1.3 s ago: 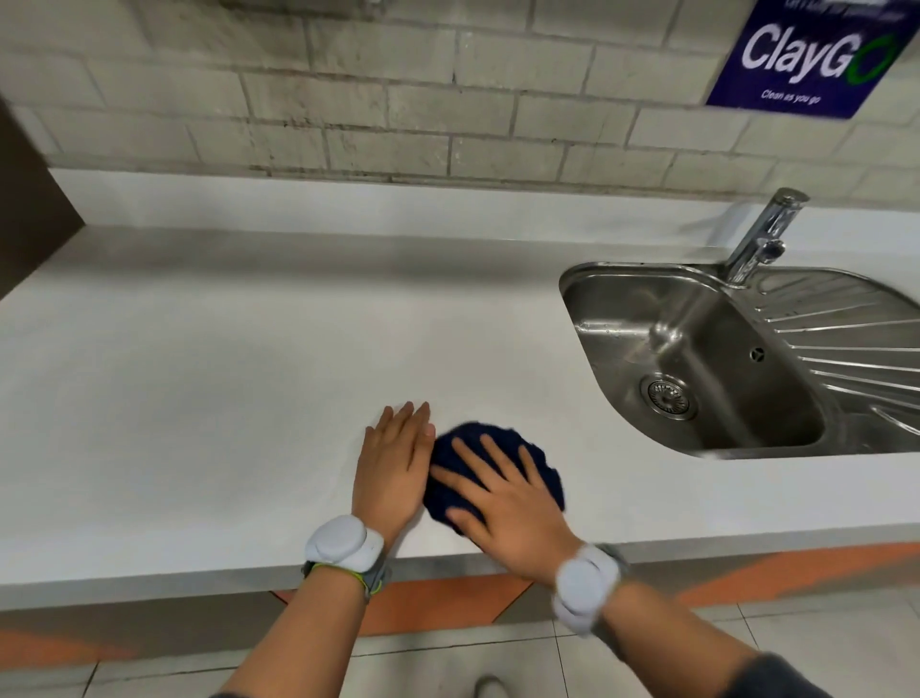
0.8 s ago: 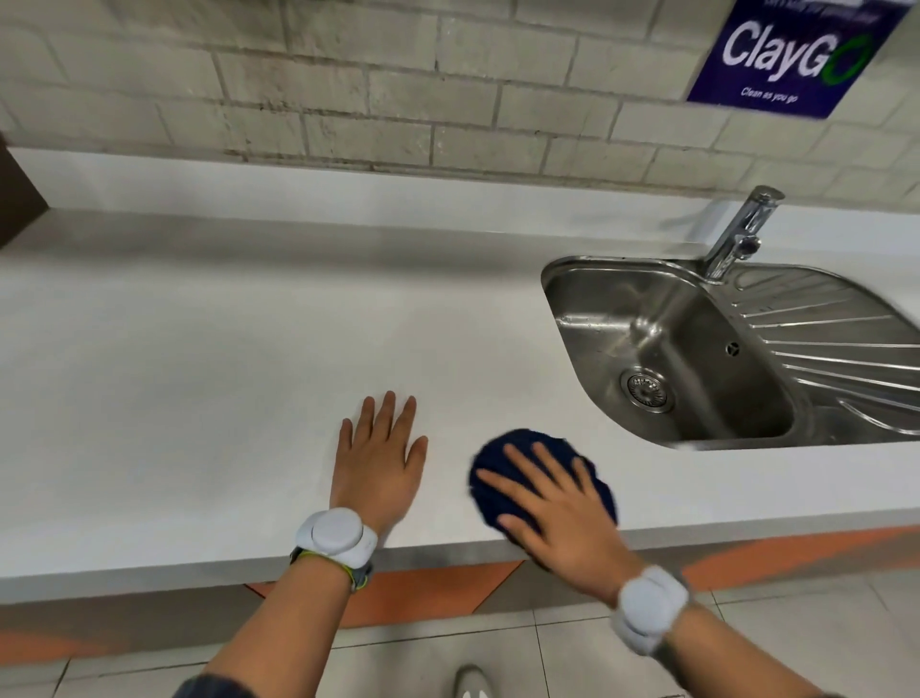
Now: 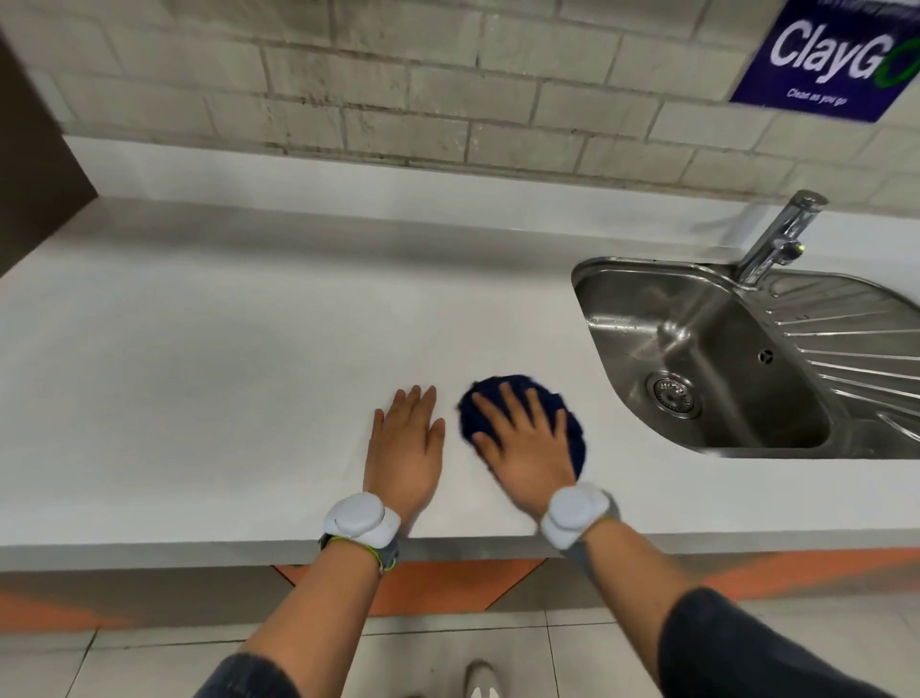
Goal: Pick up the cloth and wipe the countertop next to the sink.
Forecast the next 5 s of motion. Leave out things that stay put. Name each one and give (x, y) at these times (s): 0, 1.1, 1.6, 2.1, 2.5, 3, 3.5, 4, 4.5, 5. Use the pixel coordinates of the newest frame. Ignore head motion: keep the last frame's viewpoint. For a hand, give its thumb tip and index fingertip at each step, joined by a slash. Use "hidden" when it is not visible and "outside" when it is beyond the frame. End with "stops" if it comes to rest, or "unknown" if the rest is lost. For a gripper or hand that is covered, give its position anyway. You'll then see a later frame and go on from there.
dark blue round cloth: (522, 430) (457, 496) (568, 329) (489, 314) (568, 250) (475, 338) (458, 414) (696, 469) (786, 493) (744, 496)
left hand: (435, 418)/(429, 385) (423, 382)/(414, 359) (482, 329)/(469, 304) (465, 280)/(453, 261) (484, 276)/(456, 251) (441, 307)/(418, 285) (423, 367)/(408, 345) (449, 394)/(430, 361) (446, 396)/(425, 365) (741, 465)/(711, 421)
right hand: (478, 433)/(479, 393) (418, 520)/(400, 478) (564, 322)/(568, 298) (456, 328)/(449, 302) (559, 252)/(561, 236) (436, 365)/(427, 332) (405, 445)/(399, 409) (651, 457)/(655, 423) (740, 490)/(740, 450) (749, 481)/(750, 439)

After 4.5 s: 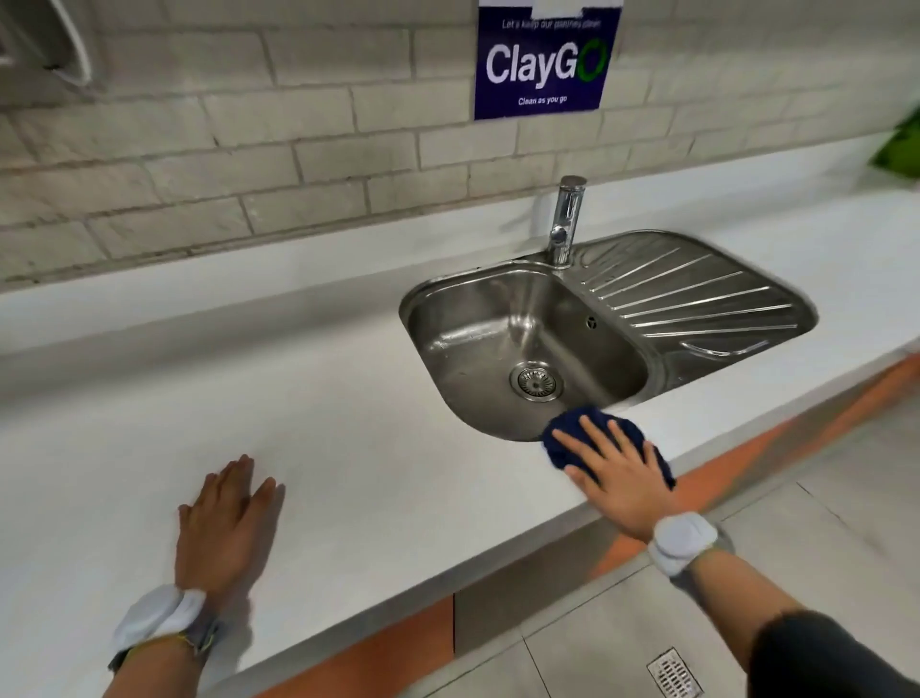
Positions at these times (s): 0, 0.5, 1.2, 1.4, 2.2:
dark blue round cloth: (607, 452) (577, 468) (694, 406) (727, 352) (718, 216)
left hand: (268, 488)/(245, 461) (562, 442)/(533, 410) (704, 386)/(686, 369) (728, 338)/(717, 326) (704, 210)/(699, 192)
right hand: (572, 465)/(564, 427) (575, 454)/(568, 414) (716, 396)/(716, 379) (740, 345)/(752, 329) (728, 202)/(734, 191)

